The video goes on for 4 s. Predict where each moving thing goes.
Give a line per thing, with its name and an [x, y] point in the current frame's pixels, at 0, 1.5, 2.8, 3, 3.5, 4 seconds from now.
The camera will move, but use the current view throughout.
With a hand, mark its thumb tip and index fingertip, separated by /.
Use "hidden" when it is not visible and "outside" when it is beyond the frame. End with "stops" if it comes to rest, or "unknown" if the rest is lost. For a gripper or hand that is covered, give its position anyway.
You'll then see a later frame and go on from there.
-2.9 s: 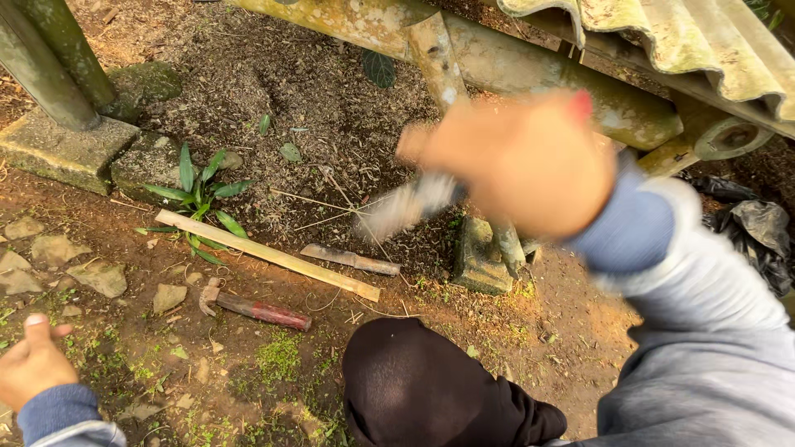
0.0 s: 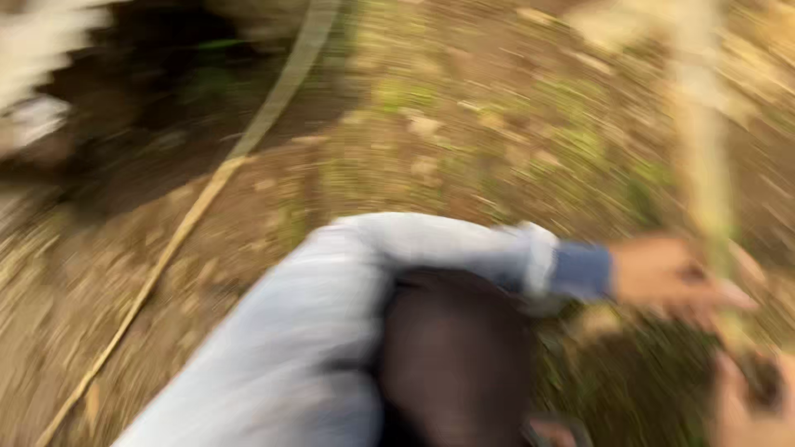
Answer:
flat bamboo strip: [706, 174] outside [794, 183] [784, 179] outside outside
left hand: [742, 277]/[750, 274] outside outside outside outside outside
right hand: [730, 335]/[762, 334] outside outside outside outside outside

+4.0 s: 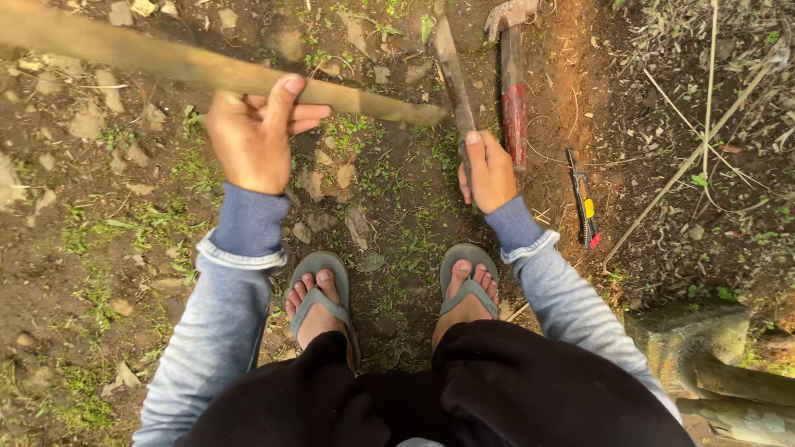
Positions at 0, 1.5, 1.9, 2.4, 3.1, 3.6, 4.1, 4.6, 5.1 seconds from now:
flat bamboo strip: [224, 75] [285, 56] [388, 150] [391, 138] [439, 129] [511, 144] [504, 126] [467, 209] [445, 239]
machete with grey handle: [460, 99] [668, 138] stops
black, yellow and red utility knife: [584, 201] [598, 196] [587, 202] [590, 157] [568, 99] [610, 120] [612, 134] [541, 188] [634, 201]
left hand: [290, 79]/[284, 85] [306, 69]/[296, 50] [353, 150]/[363, 124] [363, 202]/[357, 198] [390, 216]/[396, 215] [411, 217]/[420, 219] [434, 194]/[443, 179] [424, 241]/[433, 238] [390, 265]/[407, 275]
right hand: [474, 135]/[465, 154] [586, 209]/[610, 200] [583, 217]/[600, 206] [568, 161]/[582, 157] [535, 97]/[531, 93] [561, 105]/[549, 94] [590, 151]/[569, 138] [521, 197]/[540, 204] [634, 213]/[630, 229]

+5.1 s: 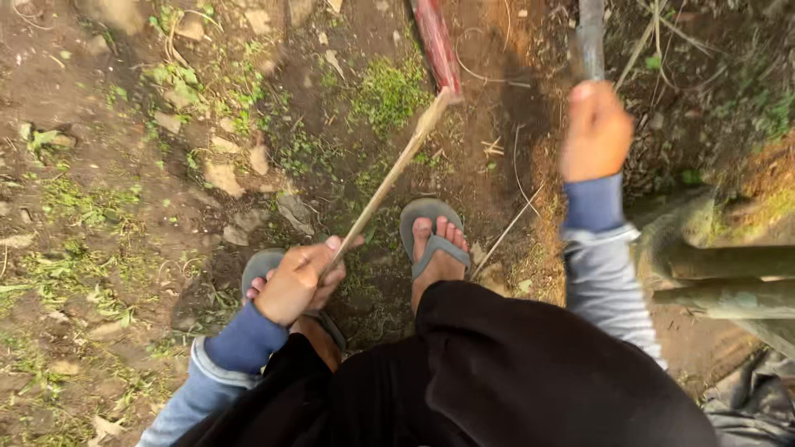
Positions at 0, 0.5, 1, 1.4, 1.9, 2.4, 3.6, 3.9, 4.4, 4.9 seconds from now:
flat bamboo strip: [383, 190] [393, 180] [393, 194] [393, 186] [390, 177] [396, 164] [388, 176] [390, 165] [355, 109] outside
black, yellow and red utility knife: [581, 77] [473, 114] [620, 49] [471, 129] [515, 104] [470, 116] [551, 94] [467, 130] [561, 60] [521, 105]
left hand: [330, 242]/[355, 242] [352, 231]/[372, 230] [333, 245]/[333, 280] [343, 243]/[362, 242] [334, 245]/[343, 233] [345, 236]/[351, 244] [340, 235]/[337, 217] [346, 229]/[339, 212] [314, 207]/[306, 182] outside
right hand: [584, 91]/[583, 109] [459, 127]/[493, 130] [628, 80]/[623, 97] [463, 131]/[491, 134] [526, 123]/[542, 131] [472, 103]/[506, 113] [552, 102]/[559, 117] [462, 125]/[493, 135] [572, 69]/[563, 102] [475, 128]/[468, 137]

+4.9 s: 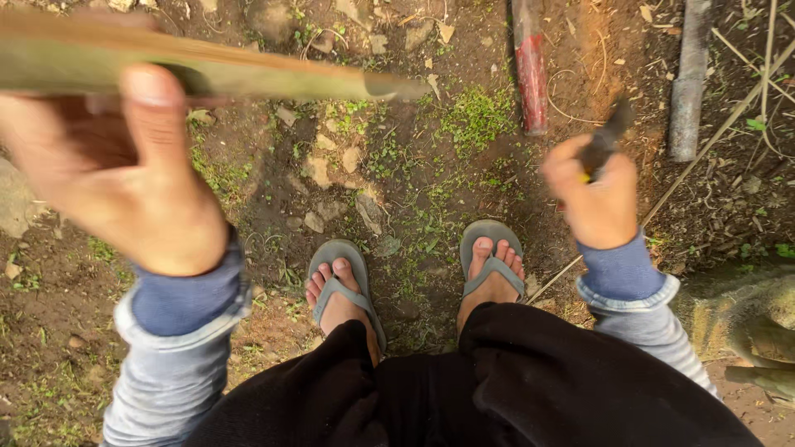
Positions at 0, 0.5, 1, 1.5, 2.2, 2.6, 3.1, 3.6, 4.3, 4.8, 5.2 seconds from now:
flat bamboo strip: [199, 68] [479, 157] [490, 125] [422, 109] [495, 102] [471, 94] [468, 98] [554, 133] [504, 126] [413, 135] [399, 140]
black, yellow and red utility knife: [598, 151] [541, 124] [563, 62] [445, 227] [518, 141] [492, 203] [485, 205] [621, 99] [547, 175] [452, 202] [428, 213]
left hand: [186, 78]/[157, 66] [435, 176]/[444, 148] [428, 199]/[443, 195] [398, 165]/[415, 178] [428, 194]/[453, 193] [419, 176]/[443, 186] [423, 174]/[446, 188] [451, 229]/[464, 225] [440, 222]/[445, 218] [381, 238]/[395, 226] [357, 256]/[375, 233]
right hand: [550, 164]/[541, 172] [512, 113]/[482, 116] [548, 53]/[515, 68] [436, 239]/[450, 215] [495, 147]/[523, 156] [475, 204]/[504, 198] [464, 214]/[496, 201] [612, 105]/[626, 124] [538, 179]/[549, 179] [443, 209]/[457, 202] [419, 223]/[436, 212]

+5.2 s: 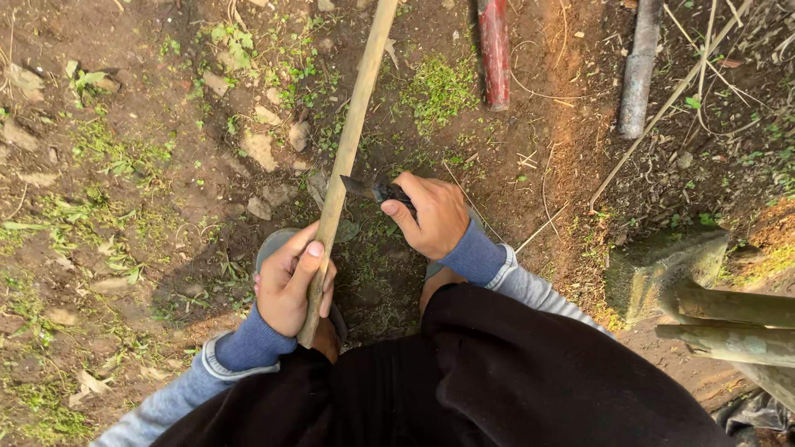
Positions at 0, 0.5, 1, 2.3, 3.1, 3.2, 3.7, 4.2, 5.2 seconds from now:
flat bamboo strip: [356, 112] [351, 127] [358, 119] [513, 93] [547, 90] [556, 94] [557, 95] [555, 90] [449, 84]
black, yellow and red utility knife: [393, 194] [372, 212] [369, 207] [654, 25] [711, 71] [729, 62] [732, 64] [709, 66] [696, 73]
left hand: [316, 246]/[334, 218] [313, 248]/[329, 217] [319, 250]/[334, 220] [388, 208]/[391, 194] [394, 211]/[390, 188] [395, 214]/[391, 189] [391, 214]/[387, 189] [390, 209]/[386, 186] [369, 197]/[392, 202]
right hand: [384, 205]/[400, 192] [360, 231]/[389, 213] [356, 199]/[393, 187] [644, 24]/[659, 49] [709, 47]/[683, 43] [727, 28]/[696, 38] [728, 24]/[698, 47] [725, 23]/[692, 40] [653, 51]/[660, 55]

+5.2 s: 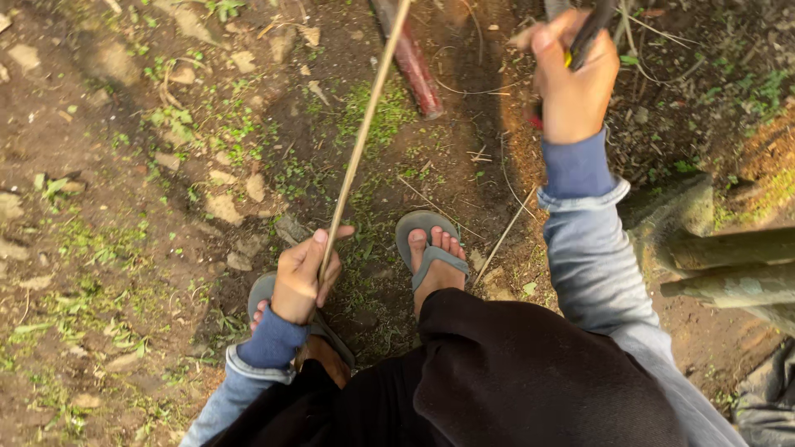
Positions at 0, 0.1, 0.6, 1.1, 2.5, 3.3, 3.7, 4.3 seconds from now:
flat bamboo strip: [370, 112] [377, 115] [405, 123] [430, 115] [341, 122] [284, 155] [293, 160] [278, 194]
black, yellow and red utility knife: [581, 45] [520, 67] [453, 102] [536, 14] [633, 8] [377, 158] [371, 163] [350, 284]
left hand: [324, 235]/[350, 233] [325, 236]/[350, 232] [333, 253]/[333, 242] [339, 259]/[356, 259] [289, 219]/[341, 244] [259, 178]/[331, 185] [277, 179]/[319, 168] [248, 169]/[274, 142]
right hand: [534, 36]/[545, 36] [488, 74]/[509, 62] [461, 91]/[485, 98] [545, 27]/[549, 39] [645, 27]/[624, 63] [375, 165]/[384, 181] [370, 172]/[379, 188] [339, 303]/[352, 264]

